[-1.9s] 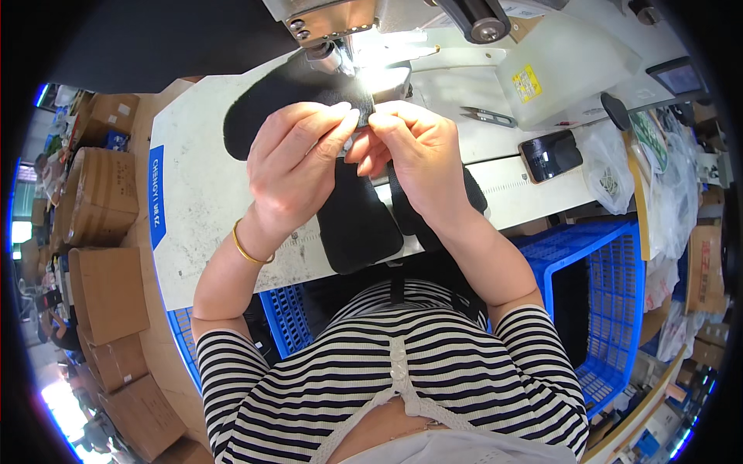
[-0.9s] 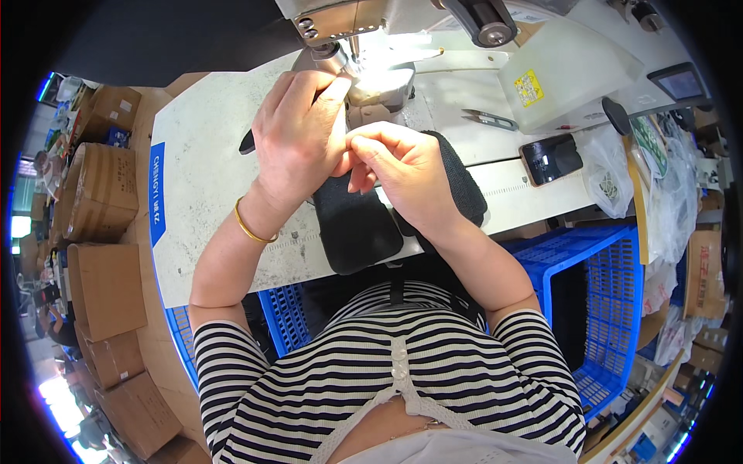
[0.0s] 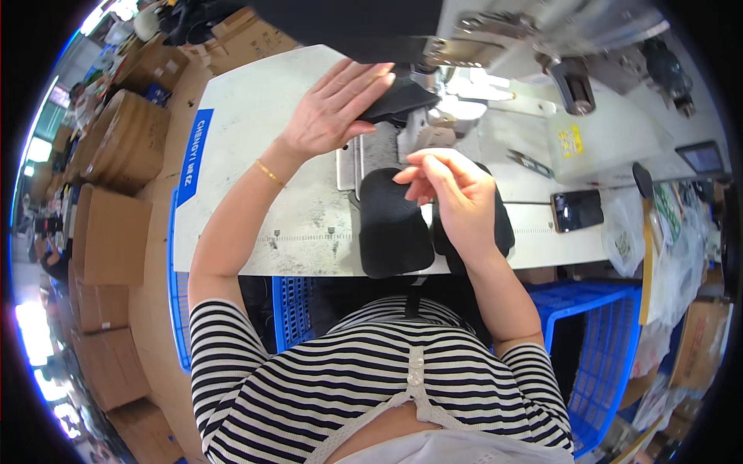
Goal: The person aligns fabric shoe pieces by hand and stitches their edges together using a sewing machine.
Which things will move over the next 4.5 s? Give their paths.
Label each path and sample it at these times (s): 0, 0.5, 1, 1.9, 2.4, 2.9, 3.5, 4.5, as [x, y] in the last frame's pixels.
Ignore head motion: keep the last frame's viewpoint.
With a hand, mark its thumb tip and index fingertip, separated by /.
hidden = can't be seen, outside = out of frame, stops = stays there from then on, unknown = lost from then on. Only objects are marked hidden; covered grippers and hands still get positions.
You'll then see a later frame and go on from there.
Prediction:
black fabric shoe piece: [397, 97] [388, 117] [393, 128] [399, 106] [373, 99] hidden hidden hidden
black fabric shoe piece: [394, 224] [394, 224] [394, 224] [394, 224] [394, 224] [394, 224] [383, 224] [387, 184]
black mesh shoe piece: [476, 218] [476, 218] [476, 218] [476, 218] [476, 218] [476, 218] [454, 210] [433, 191]
left hand: [379, 129]/[387, 75] [371, 163]/[400, 137] [407, 192]/[425, 164] [417, 147]/[426, 128] [360, 79]/[368, 78] [432, 54]/[436, 43] [394, 211]/[371, 166] [366, 160]/[361, 134]
right hand: [426, 161]/[410, 160] [418, 151]/[404, 145] [428, 168]/[414, 172] [436, 142]/[415, 146] [437, 161]/[414, 157] [480, 204]/[472, 188] [452, 216]/[486, 182] [438, 227]/[442, 211]

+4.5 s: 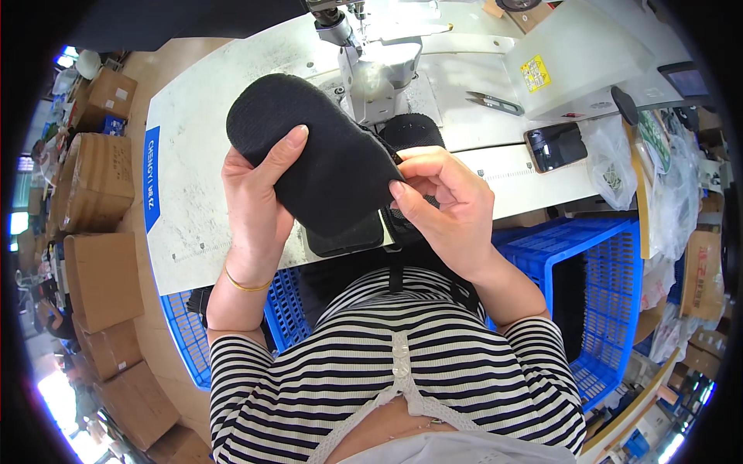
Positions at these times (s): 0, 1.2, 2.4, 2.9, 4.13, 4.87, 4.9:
black fabric shoe piece: [313, 157] [313, 82] [314, 59] [297, 51] [335, 95] [317, 91] [317, 90]
left hand: [295, 135]/[287, 109] [306, 28]/[299, 23] [323, 120]/[340, 81] [335, 97]/[345, 71] [328, 126]/[352, 77] [340, 150]/[355, 118] [337, 147]/[352, 114]
right hand: [395, 190]/[395, 171] [376, 96]/[361, 111] [348, 121]/[323, 84] [344, 117]/[329, 67] [363, 136]/[348, 131] [383, 133]/[367, 153] [383, 129]/[366, 149]

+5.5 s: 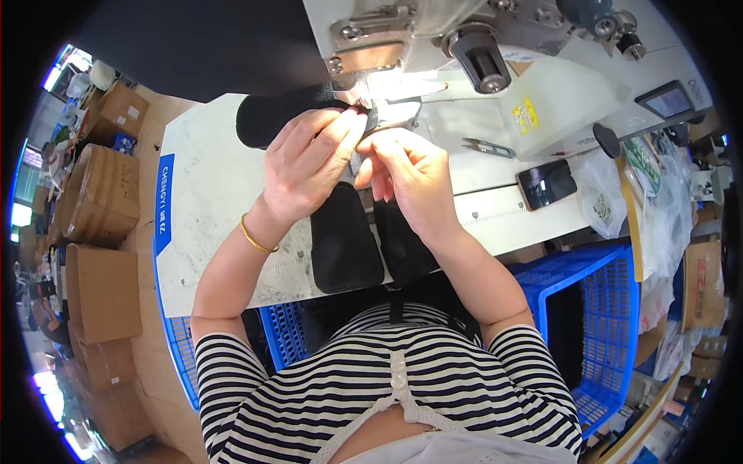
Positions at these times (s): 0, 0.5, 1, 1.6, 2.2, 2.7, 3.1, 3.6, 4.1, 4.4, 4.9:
black fabric shoe piece: [284, 114] [277, 124] [323, 121] [331, 146] [318, 109] [339, 143] [315, 100] hidden hidden hidden hidden
black fabric shoe piece: [345, 239] [345, 239] [345, 239] [345, 239] [345, 239] [345, 239] [345, 239] [345, 239] [367, 234] [387, 227] [336, 198]
black mesh shoe piece: [406, 238] [406, 238] [406, 238] [406, 238] [406, 238] [406, 238] [406, 238] [421, 222] [440, 211] [405, 169] [391, 192]
left hand: [343, 150]/[353, 122] [345, 140]/[355, 113] [299, 157]/[328, 128] [355, 201]/[365, 169] [359, 162]/[366, 127] [293, 121]/[280, 98] [279, 49]/[296, 46] [288, 74]/[280, 66] [336, 225]/[315, 192] [349, 206]/[347, 181] [301, 180]/[297, 160]
right hand: [380, 139]/[363, 154] [377, 161]/[363, 171] [349, 157]/[333, 149] [367, 175]/[351, 175] [374, 152]/[355, 156] [401, 176]/[406, 158] [411, 223]/[439, 184] [409, 221]/[432, 181] [428, 212]/[440, 183] [395, 208]/[386, 197] [396, 224]/[400, 216]

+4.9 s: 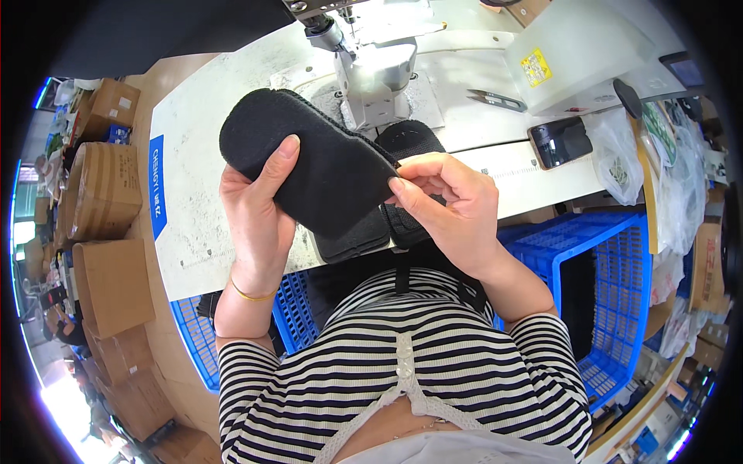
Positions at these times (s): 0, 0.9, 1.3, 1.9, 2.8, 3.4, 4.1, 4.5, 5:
black fabric shoe piece: [309, 162] [307, 76] [331, 68] [345, 35] [324, 48] [304, 65] [310, 96] [280, 60] [214, 71]
left hand: [282, 144]/[277, 124] [302, 37]/[296, 27] [347, 110]/[332, 76] [324, 132]/[345, 94] [305, 81]/[318, 51] [330, 141]/[356, 99] [350, 171]/[364, 143] [333, 132]/[350, 98] [322, 85]/[339, 62]
right hand: [395, 186]/[400, 177] [382, 94]/[369, 118] [380, 99]/[367, 120] [354, 140]/[328, 94] [342, 115]/[324, 73] [362, 138]/[338, 132] [379, 146]/[381, 172] [378, 107]/[360, 136] [375, 106]/[353, 124]

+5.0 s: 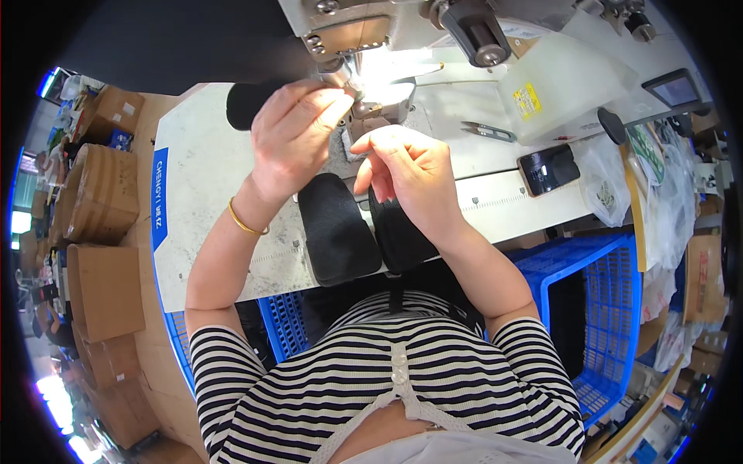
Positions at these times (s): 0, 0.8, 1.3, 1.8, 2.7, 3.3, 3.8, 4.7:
black fabric shoe piece: [253, 104] [317, 121] [319, 128] [297, 96] hidden hidden hidden hidden
black fabric shoe piece: [339, 230] [339, 230] [339, 230] [339, 230] [339, 230] [347, 222] [326, 190] [328, 115]
black mesh shoe piece: [403, 230] [403, 230] [403, 230] [403, 230] [403, 230] [442, 169] [375, 177] hidden
left hand: [327, 115]/[345, 95] [279, 132]/[302, 104] [332, 181]/[361, 148] [344, 141]/[356, 110] [273, 35]/[266, 32] [331, 197]/[311, 169] [289, 163]/[279, 137] [311, 66]/[307, 60]
right hand: [376, 137]/[354, 153] [350, 137]/[337, 150] [366, 154]/[352, 157] [364, 143]/[348, 151] [401, 212]/[431, 168] [460, 173]/[472, 153] [390, 216]/[394, 210] [376, 140]/[367, 149]

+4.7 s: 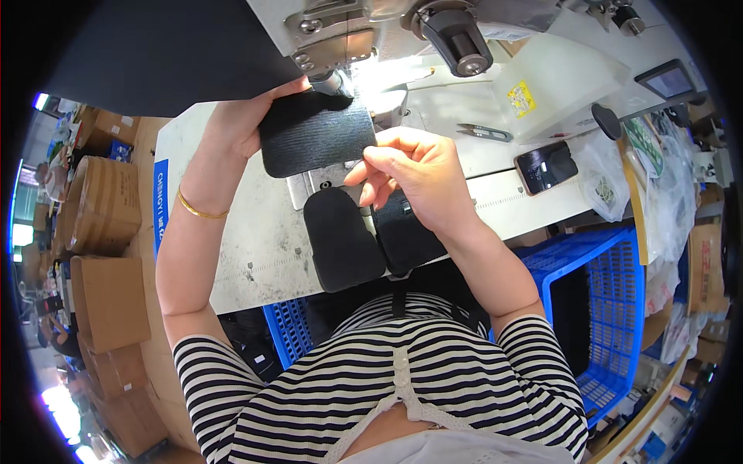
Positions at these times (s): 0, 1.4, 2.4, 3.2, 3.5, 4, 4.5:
black fabric shoe piece: [317, 133] [308, 109] [308, 129] [304, 153] [313, 148] [281, 118] [240, 124]
left hand: [303, 77]/[299, 72] [322, 149]/[337, 117] [313, 151]/[336, 121] [334, 202]/[350, 181] [343, 205]/[355, 178] [327, 158]/[340, 132] [322, 127]/[332, 106]
right hand: [369, 149]/[361, 158] [335, 178]/[324, 127] [335, 175]/[327, 121] [362, 186]/[348, 196] [372, 182]/[360, 191] [370, 136]/[356, 156] [360, 151]/[344, 164]

